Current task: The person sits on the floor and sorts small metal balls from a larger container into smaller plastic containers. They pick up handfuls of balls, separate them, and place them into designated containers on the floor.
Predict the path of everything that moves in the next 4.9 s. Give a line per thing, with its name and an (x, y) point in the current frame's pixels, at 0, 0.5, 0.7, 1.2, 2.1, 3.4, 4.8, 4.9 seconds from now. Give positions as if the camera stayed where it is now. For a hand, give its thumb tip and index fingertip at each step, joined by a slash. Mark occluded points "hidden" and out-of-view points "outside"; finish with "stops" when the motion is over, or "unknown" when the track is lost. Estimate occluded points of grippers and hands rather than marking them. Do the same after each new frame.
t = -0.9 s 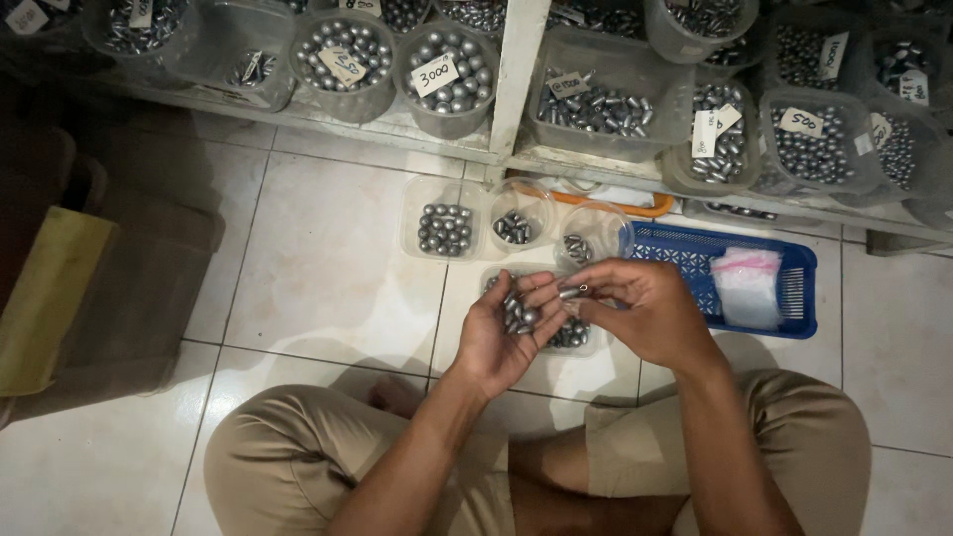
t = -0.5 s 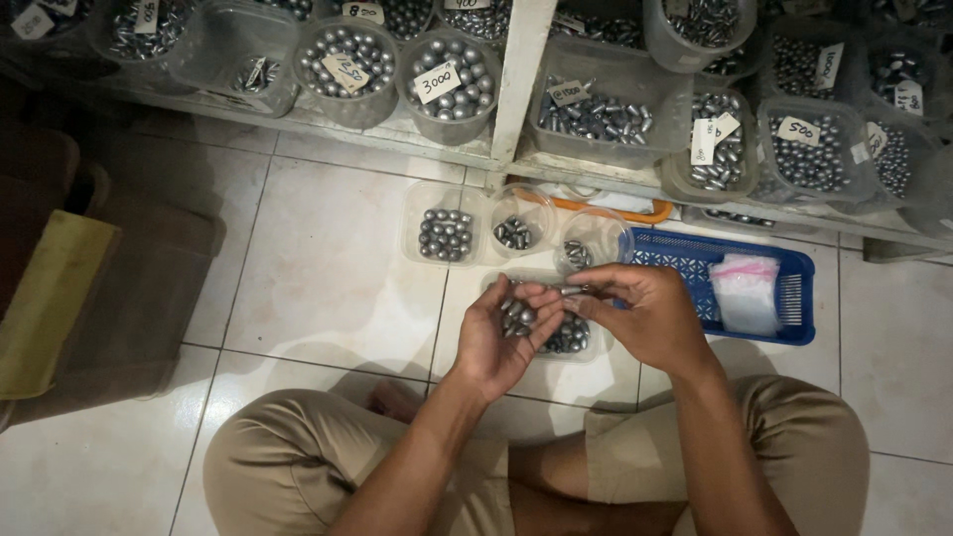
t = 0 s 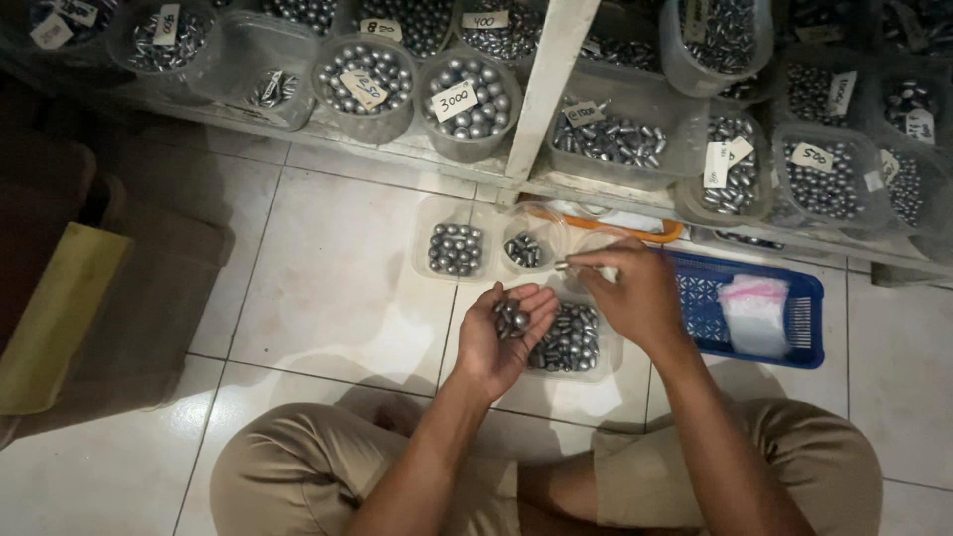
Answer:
handful of metal balls and sinkers: (511, 319) (510, 315) (511, 315) (526, 323) (529, 330) (514, 322) (527, 327) (524, 325)
elongated metal sinker: (563, 265) (532, 240) hidden hidden hidden hidden hidden hidden
elongated metal sinker: hidden hidden hidden hidden (575, 304) (552, 247) hidden hidden
left hand: (503, 281)/(537, 288) (502, 278)/(540, 280) (501, 276)/(541, 280) (500, 273)/(559, 290) (504, 275)/(566, 293) (510, 283)/(544, 289) (513, 279)/(561, 289) (510, 278)/(559, 287)
right hand: (582, 271)/(570, 258) (540, 254)/(533, 239) (541, 252)/(531, 237) (538, 340)/(533, 313) (587, 308)/(582, 293) (562, 248)/(551, 242) (556, 334)/(541, 310) (561, 330)/(548, 305)

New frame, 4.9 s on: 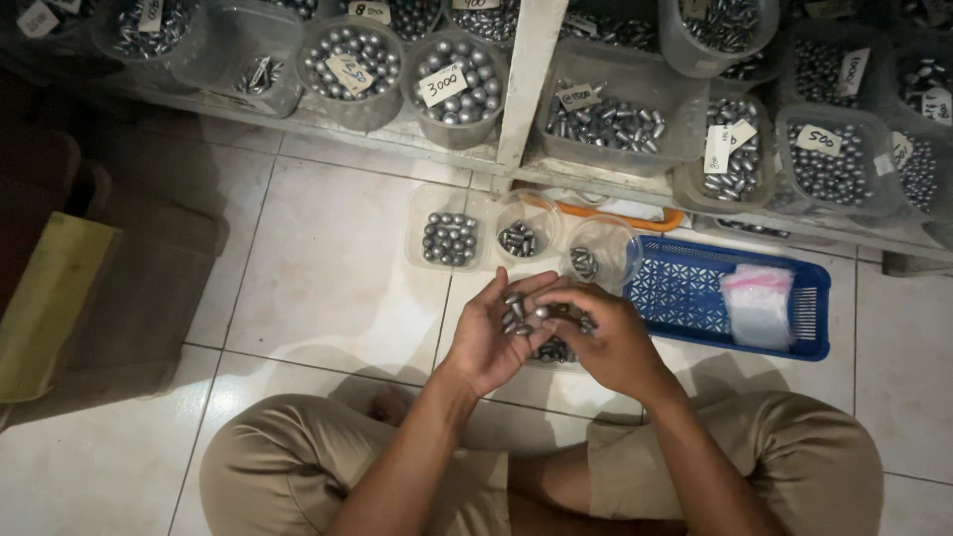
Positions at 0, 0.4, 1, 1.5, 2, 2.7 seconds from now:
handful of metal balls and sinkers: (515, 316) (503, 319) (489, 313) (439, 301) (421, 295) (443, 287)
round metal ball: (542, 311) (551, 306) (540, 301) (445, 237) hidden hidden
left hand: (500, 268)/(551, 277) (510, 286)/(540, 280) (483, 278)/(509, 274) (406, 282)/(442, 277) (382, 282)/(423, 271) (383, 255)/(453, 245)
right hand: (550, 321)/(537, 296) (559, 317)/(550, 288) (543, 313)/(539, 285) (457, 243)/(436, 228) (436, 232)/(431, 240) (467, 297)/(448, 283)

